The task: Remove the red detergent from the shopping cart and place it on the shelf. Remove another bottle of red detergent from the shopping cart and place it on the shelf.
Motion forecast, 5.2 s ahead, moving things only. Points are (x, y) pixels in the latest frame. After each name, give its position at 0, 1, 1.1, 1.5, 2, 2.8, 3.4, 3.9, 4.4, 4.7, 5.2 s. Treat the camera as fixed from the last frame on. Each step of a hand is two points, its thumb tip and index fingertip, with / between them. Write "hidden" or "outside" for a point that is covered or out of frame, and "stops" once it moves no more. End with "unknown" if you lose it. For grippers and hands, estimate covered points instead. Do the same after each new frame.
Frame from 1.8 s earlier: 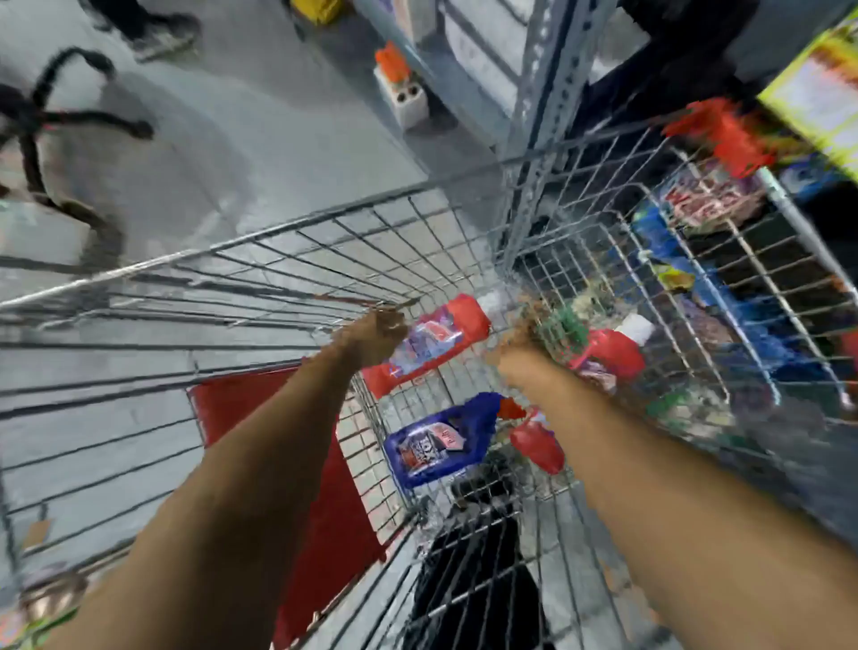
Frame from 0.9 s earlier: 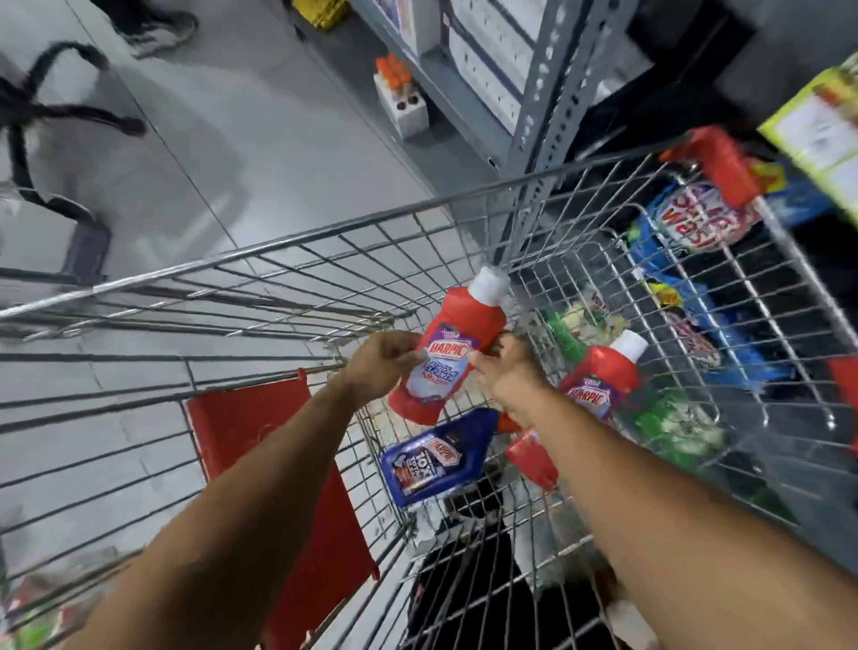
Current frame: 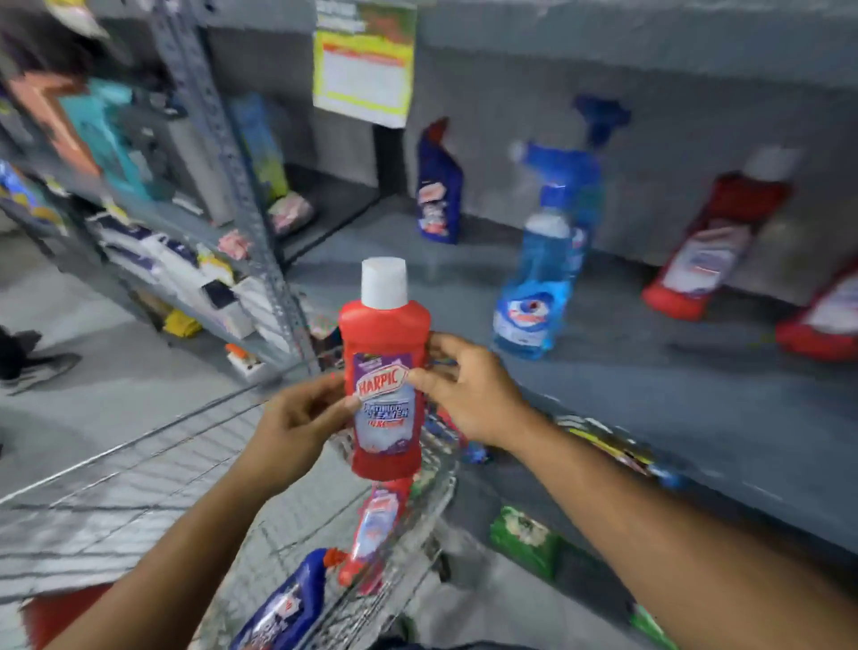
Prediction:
red Harpic bottle with white cap: (385, 382) outside outside outside outside stops
red Harpic bottle with white cap: (377, 525) (377, 525) (377, 525) (377, 525) (377, 525) (377, 525) (385, 513) (359, 484) (320, 404) (380, 353) (678, 372)
left hand: (356, 400)/(372, 378) outside outside outside (762, 402)/(762, 355) (283, 475)/(276, 468) (370, 514)/(372, 521) (348, 498)/(354, 496) (302, 429)/(307, 412) (354, 377)/(362, 356) (635, 389)/(659, 372)
right hand: (405, 377)/(399, 354) outside outside outside outside (361, 445)/(374, 438) (403, 480)/(408, 479) (360, 450)/(366, 441) (325, 372)/(332, 344) (384, 296)/(395, 259) (722, 331)/(732, 283)

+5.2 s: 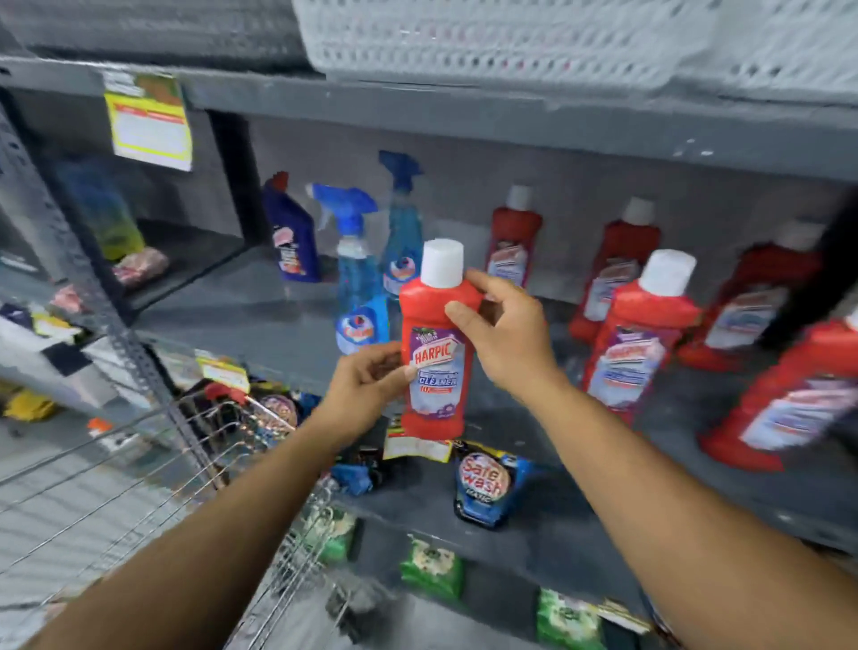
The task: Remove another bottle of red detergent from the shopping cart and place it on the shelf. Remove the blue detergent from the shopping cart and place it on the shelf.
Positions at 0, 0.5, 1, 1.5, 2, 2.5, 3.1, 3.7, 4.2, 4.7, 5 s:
red Harpic bottle with white cap: (437, 348) (543, 331) (414, 350) stops
dark blue Harpic bottle with orange cap: outside outside outside outside outside outside outside (126, 461) (212, 295) (219, 280) (222, 282)
left hand: (416, 371)/(428, 352) (517, 349)/(520, 332) (505, 347)/(503, 321) (184, 442)/(185, 439) outside outside outside (80, 489)/(90, 475) (182, 317)/(190, 298) (199, 298)/(208, 285) (197, 307)/(205, 286)
right hand: (449, 309)/(460, 276) (567, 297)/(579, 269) (566, 321)/(575, 285) (315, 434)/(305, 420) (166, 563)/(179, 544) outside outside/(165, 640) (128, 454)/(137, 430) (209, 293)/(220, 268) (218, 278)/(231, 253) (240, 301)/(261, 262)

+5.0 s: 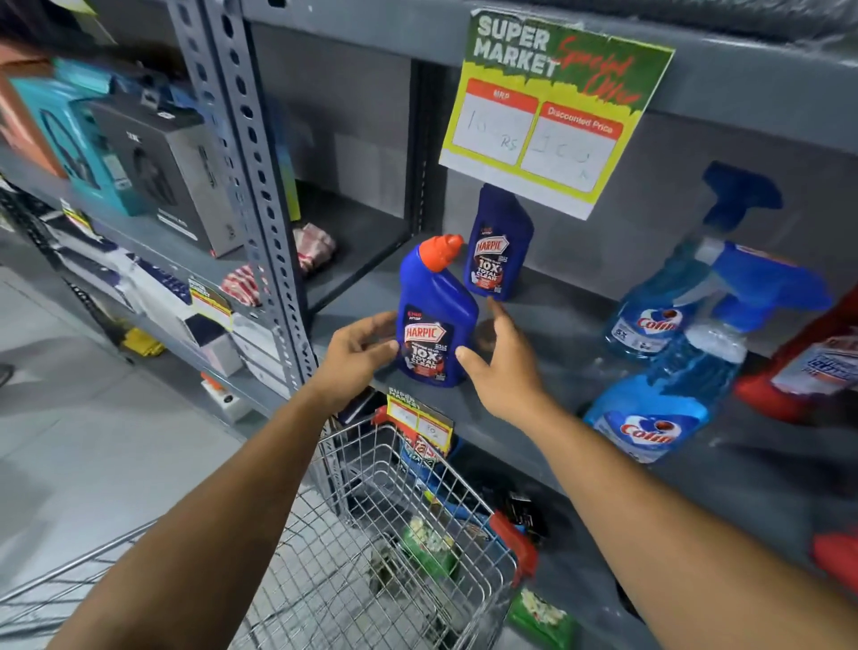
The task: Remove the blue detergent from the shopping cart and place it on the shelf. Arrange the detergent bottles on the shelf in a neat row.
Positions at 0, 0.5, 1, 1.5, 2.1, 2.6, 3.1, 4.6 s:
blue Colin spray bottle: (684, 375) (684, 375) (684, 375) (684, 375) (684, 375) (664, 384) (636, 397) (636, 397)
left hand: (397, 344)/(408, 316) (401, 341)/(421, 333) (410, 346)/(426, 334) (411, 349)/(426, 334) (429, 417)/(429, 420) (575, 454)/(595, 403) (564, 464)/(598, 435) outside
right hand: (459, 350)/(485, 297) (460, 383)/(465, 348) (466, 385)/(475, 354) (463, 386)/(471, 356) (557, 481)/(552, 471) (638, 473)/(654, 445) (663, 486)/(705, 452) outside

